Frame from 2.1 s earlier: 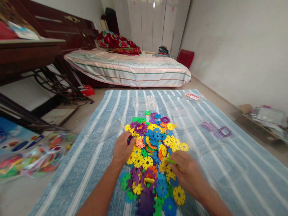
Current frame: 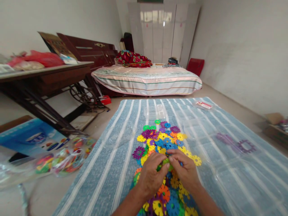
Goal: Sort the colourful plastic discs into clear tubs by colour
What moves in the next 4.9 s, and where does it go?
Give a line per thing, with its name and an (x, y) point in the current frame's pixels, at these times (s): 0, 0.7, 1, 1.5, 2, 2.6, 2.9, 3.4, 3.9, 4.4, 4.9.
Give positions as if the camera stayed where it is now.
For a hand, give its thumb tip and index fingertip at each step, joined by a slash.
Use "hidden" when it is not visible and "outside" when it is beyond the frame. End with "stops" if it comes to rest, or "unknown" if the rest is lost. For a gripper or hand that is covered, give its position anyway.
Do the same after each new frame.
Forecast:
lime green disc: (165, 162) (126, 133) (129, 137) (132, 141) stops
purple square frame piece: hidden hidden hidden hidden hidden hidden (178, 174) (199, 162) hidden hidden hidden
dark purple gear piece: outside outside outside outside outside outside (163, 201) (172, 186) (171, 175) (157, 160) (157, 161)
yellow disc: hidden hidden hidden hidden hidden hidden hidden (192, 182) (192, 182) (190, 180) (243, 179)
left hand: (167, 163)/(169, 161) (124, 131)/(126, 131) (127, 134)/(130, 134) (126, 143)/(122, 141) (128, 153)/(128, 147) outside/(151, 189) (160, 206)/(160, 181) (160, 186)/(166, 176) (163, 178)/(164, 173) (153, 165)/(153, 161) (153, 165)/(153, 163)
right hand: (171, 159)/(168, 163) (187, 151)/(183, 151) (186, 151)/(183, 153) (185, 153)/(182, 155) (176, 166)/(173, 166) (169, 209)/(164, 192) (182, 184)/(176, 179) (204, 169)/(198, 166) (218, 158)/(215, 155) (198, 186)/(193, 189) (210, 178)/(208, 172)

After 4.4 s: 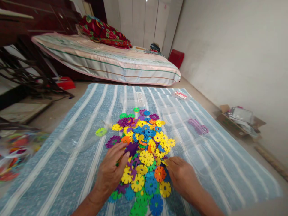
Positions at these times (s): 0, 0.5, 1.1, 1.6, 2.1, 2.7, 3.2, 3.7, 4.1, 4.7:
yellow disc: (164, 162) (204, 153) stops
yellow disc: (147, 158) (147, 158) (148, 160) (175, 160) (202, 160) stops
green disc: (138, 209) (138, 209) (138, 209) (138, 209) outside (169, 149) (181, 132) stops
blue disc: (156, 204) (156, 204) (156, 204) (156, 204) (156, 204) (156, 204) (156, 204) (158, 205) (156, 204) (181, 117)
right hand: (171, 166)/(166, 170) (181, 157)/(180, 152) (153, 156)/(152, 158) (184, 164)/(183, 160) outside/(138, 210) (167, 150)/(168, 151) (185, 132)/(185, 130) (156, 212)/(159, 196) (159, 202)/(160, 198) (168, 145)/(167, 145)

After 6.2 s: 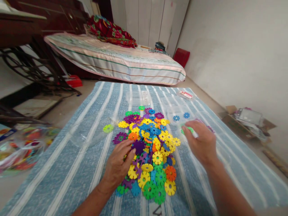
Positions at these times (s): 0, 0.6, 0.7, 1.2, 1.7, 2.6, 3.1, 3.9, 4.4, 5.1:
green disc: (161, 177) (161, 176) (161, 176) (178, 146) (192, 130) stops
orange disc: (171, 173) (171, 173) (171, 173) (171, 173) (171, 173) (172, 168) (169, 124) (174, 105) stops
yellow disc: (158, 158) (158, 158) (158, 158) (158, 158) (158, 158) (158, 158) (158, 158) (158, 158) (157, 157) (202, 155)
right hand: (185, 128)/(184, 127) (161, 182)/(162, 174) (161, 183)/(162, 174) (180, 150)/(181, 152) (171, 174)/(170, 169) (175, 163)/(176, 171) (171, 121)/(173, 124) (165, 159)/(164, 158) (159, 160)/(156, 156) (173, 167)/(172, 162)

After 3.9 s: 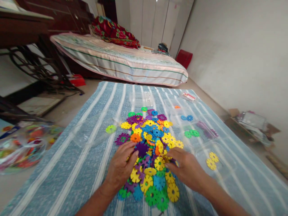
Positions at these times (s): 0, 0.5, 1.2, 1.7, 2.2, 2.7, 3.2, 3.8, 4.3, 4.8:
yellow disc: (160, 163) (161, 161) (208, 160) (208, 160) hidden hidden hidden hidden hidden hidden
yellow disc: (150, 172) (150, 172) (150, 172) (168, 165) (214, 165) hidden hidden hidden hidden hidden
yellow disc: (173, 192) (173, 192) (173, 192) (173, 192) (173, 192) (175, 190) (198, 164) (210, 161) hidden hidden
green disc: hidden hidden (161, 169) (161, 169) (161, 169) (161, 169) (161, 169) (160, 168) (173, 159) (193, 138)
right hand: (169, 162)/(168, 161) (162, 164)/(159, 159) (178, 172)/(176, 167) (176, 167)/(174, 168) (191, 182)/(189, 178) (177, 191)/(174, 185) (202, 167)/(203, 169) (164, 172)/(164, 163) (179, 159)/(179, 160) (175, 161)/(171, 160)

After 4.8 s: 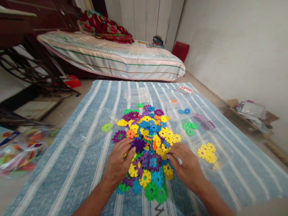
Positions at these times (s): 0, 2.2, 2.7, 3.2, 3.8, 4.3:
left hand: (134, 149)/(135, 146) (154, 184)/(157, 169) (151, 179)/(156, 169) (153, 178)/(157, 168) (151, 174)/(157, 167) (146, 174)/(155, 167)

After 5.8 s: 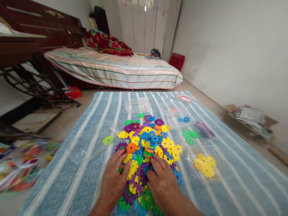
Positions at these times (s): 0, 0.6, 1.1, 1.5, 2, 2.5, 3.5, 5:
purple square frame piece: (147, 170) (206, 127) (204, 129) hidden hidden hidden hidden hidden
purple cross-shaped piece: (138, 181) (138, 181) (138, 181) (137, 179) (150, 160) (214, 132) (213, 133) hidden
purple toothed piece: hidden (130, 196) (130, 196) (130, 196) (130, 196) (130, 196) (127, 195) (210, 130)
left hand: (129, 162)/(128, 156) (129, 161)/(129, 155) (129, 163)/(129, 157) (127, 163)/(129, 157) (128, 161)/(129, 156) (128, 163)/(130, 157) (127, 161)/(129, 158) (134, 167)/(135, 160)
right hand: (148, 179)/(147, 177) (205, 132)/(205, 131) (169, 162)/(168, 157) (136, 188)/(135, 178) (159, 170)/(153, 169) (209, 130)/(209, 131) (130, 205)/(127, 197) (205, 133)/(205, 133)

